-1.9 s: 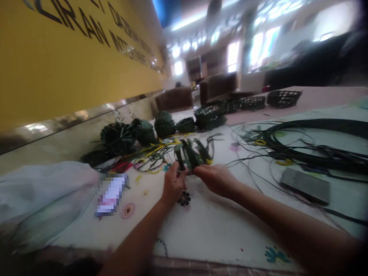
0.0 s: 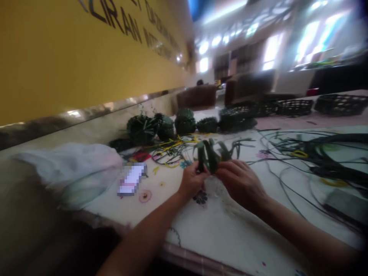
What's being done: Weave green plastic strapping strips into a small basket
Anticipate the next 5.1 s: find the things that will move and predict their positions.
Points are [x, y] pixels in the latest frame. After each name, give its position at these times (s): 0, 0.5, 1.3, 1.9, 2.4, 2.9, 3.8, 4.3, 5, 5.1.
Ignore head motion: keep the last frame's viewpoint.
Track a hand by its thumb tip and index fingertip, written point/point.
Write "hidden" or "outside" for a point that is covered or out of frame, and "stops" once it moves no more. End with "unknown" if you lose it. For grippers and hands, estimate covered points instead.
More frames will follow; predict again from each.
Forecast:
partly woven green basket: [214, 156] [214, 156] [213, 158] [214, 158] [215, 158] [215, 158] [213, 160] [220, 161] stops
long thin green strapping strip: [265, 161] [269, 166] [277, 177] [271, 174] [273, 173] [268, 177] [267, 160] [266, 150] [262, 153] [263, 156]
left hand: [210, 173]/[206, 173] [212, 174]/[208, 175] [218, 177]/[212, 174] [215, 172]/[211, 173] [216, 171]/[213, 172] [212, 170]/[209, 171] [214, 175]/[212, 176] [220, 178]/[216, 181] stops
right hand: [221, 172]/[216, 174] [222, 169]/[222, 173] [220, 174]/[216, 177] [216, 169]/[222, 181] [217, 166]/[220, 180] [217, 168]/[218, 178] unknown

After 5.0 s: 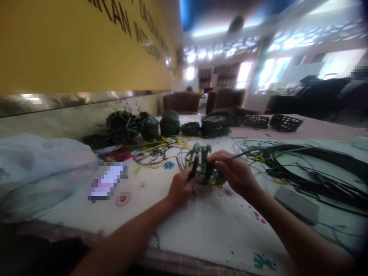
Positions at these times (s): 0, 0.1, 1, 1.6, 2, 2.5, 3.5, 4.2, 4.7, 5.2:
partly woven green basket: [202, 165] [203, 165] [204, 167] [199, 163] [193, 160] [194, 160] [196, 160] [200, 151] [196, 157] [200, 153]
long thin green strapping strip: [239, 156] [239, 158] [236, 160] [242, 159] [230, 159] [239, 173] [240, 180] hidden hidden hidden
left hand: [200, 177]/[198, 179] [199, 177]/[197, 178] [201, 181]/[198, 183] [193, 168]/[190, 171] [186, 163]/[183, 167] [188, 164]/[184, 168] [191, 165]/[187, 170] [180, 161]/[179, 155] [182, 163]/[180, 162] [183, 162]/[179, 153]
right hand: [218, 162]/[209, 162] [217, 164]/[206, 157] [214, 163]/[211, 164] [217, 159]/[213, 165] [216, 164]/[225, 176] [192, 176]/[195, 174] [198, 177]/[198, 182] [222, 154]/[222, 152] [214, 157]/[214, 156] [214, 158]/[210, 160]

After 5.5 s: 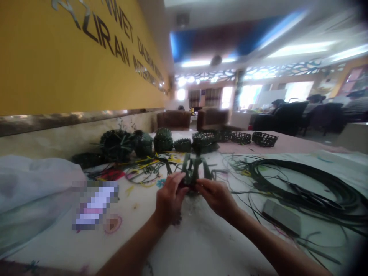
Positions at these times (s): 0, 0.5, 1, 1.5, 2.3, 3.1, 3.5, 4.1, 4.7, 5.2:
partly woven green basket: [191, 173] [190, 175] [188, 175] [189, 175] [188, 177] [171, 167] [155, 156] [168, 162] [167, 165] [176, 170]
long thin green strapping strip: hidden [235, 190] [234, 188] [235, 185] [234, 183] [215, 172] [215, 160] [209, 110] [249, 149] [203, 169]
left hand: [186, 187]/[186, 176] [189, 188]/[189, 193] [186, 186]/[184, 192] [190, 190]/[187, 190] [188, 191]/[188, 193] [171, 177]/[170, 179] [157, 168]/[156, 172] [168, 175]/[167, 178] [167, 176]/[167, 179] [177, 181]/[177, 184]
right hand: [197, 186]/[197, 191] [191, 193]/[190, 196] [193, 192]/[192, 193] [195, 188]/[195, 196] [196, 186]/[201, 192] [233, 164]/[232, 165] [241, 155]/[238, 157] [205, 138]/[200, 138] [280, 132]/[276, 120] [190, 185]/[180, 181]

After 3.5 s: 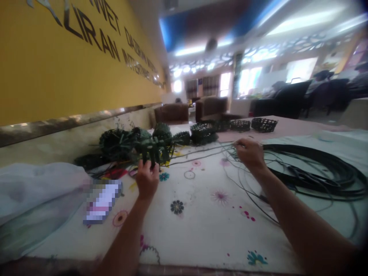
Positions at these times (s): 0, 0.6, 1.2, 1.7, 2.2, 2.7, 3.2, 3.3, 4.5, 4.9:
partly woven green basket: [153, 152] [166, 157] [166, 160] [174, 164] [180, 165] [187, 167] stops
long thin green strapping strip: [213, 150] [202, 101] [245, 136] [200, 160] [203, 157] [211, 156] [215, 160] [215, 159] [200, 143] [204, 147]
left hand: [156, 164]/[156, 167] [166, 169]/[166, 172] [166, 170]/[166, 173] [175, 174]/[176, 177] [182, 178]/[182, 180] [189, 185]/[190, 185] [186, 178]/[187, 179] stops
right hand: [238, 143]/[234, 146] [200, 130]/[195, 130] [274, 117]/[271, 105] [188, 177]/[179, 174] [189, 177]/[183, 170] [192, 175]/[189, 175] [190, 176]/[190, 180] [190, 177]/[192, 182] [188, 180]/[190, 179] [191, 183]/[186, 172]

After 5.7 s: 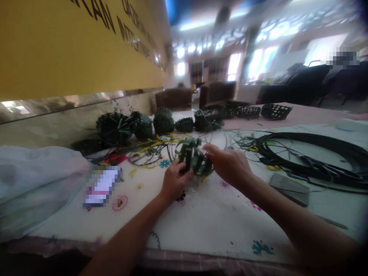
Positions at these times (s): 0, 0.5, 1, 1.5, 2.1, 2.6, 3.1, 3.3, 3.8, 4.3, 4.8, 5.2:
partly woven green basket: [194, 158] [190, 157] [183, 154] [182, 153] [183, 153] [186, 148] [186, 147] [185, 147] [184, 147] [183, 151] stops
long thin green strapping strip: [223, 136] [216, 132] [226, 142] [227, 147] [223, 147] [216, 143] [215, 141] [217, 141] [220, 141] [223, 144] stops
left hand: [192, 171]/[190, 177] [191, 168]/[190, 172] [182, 160]/[179, 164] [180, 158]/[178, 165] [182, 164]/[177, 164] [170, 156]/[171, 150] [174, 157]/[171, 148] [176, 158]/[172, 149] [175, 158]/[169, 148] [185, 164]/[185, 155] [187, 165]/[187, 160] [187, 164]/[188, 160]
right hand: [208, 154]/[205, 148] [205, 160]/[212, 168] [202, 165]/[207, 168] [201, 165]/[209, 168] [200, 163]/[212, 169] [206, 154]/[216, 163] [208, 150]/[215, 159] [204, 152]/[212, 162] [203, 155]/[215, 165] [200, 160]/[208, 167] stops

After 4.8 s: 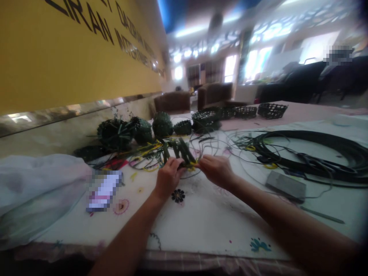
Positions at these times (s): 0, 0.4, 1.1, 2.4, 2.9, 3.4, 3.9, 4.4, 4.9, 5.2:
partly woven green basket: [179, 154] [179, 154] [178, 155] [186, 157] [183, 157] [188, 161] [186, 160] [185, 160] stops
long thin green strapping strip: [217, 146] [217, 146] [206, 146] [222, 155] [210, 143] [220, 152] [218, 157] [209, 143] [204, 140] [190, 131]
left hand: [185, 167]/[184, 162] [185, 166]/[185, 162] [182, 165]/[184, 165] [193, 172]/[196, 172] [188, 168]/[191, 169] [194, 174]/[197, 175] [190, 169]/[194, 171] [191, 168]/[194, 171] [190, 167]/[194, 172] [190, 167]/[190, 176]
right hand: [196, 164]/[204, 168] [197, 163]/[204, 169] [195, 157]/[197, 168] [193, 162]/[199, 170] [199, 154]/[195, 160] [196, 157]/[200, 164] [199, 154]/[199, 160] [198, 155]/[201, 164] [196, 158]/[202, 174] [189, 169]/[202, 179]

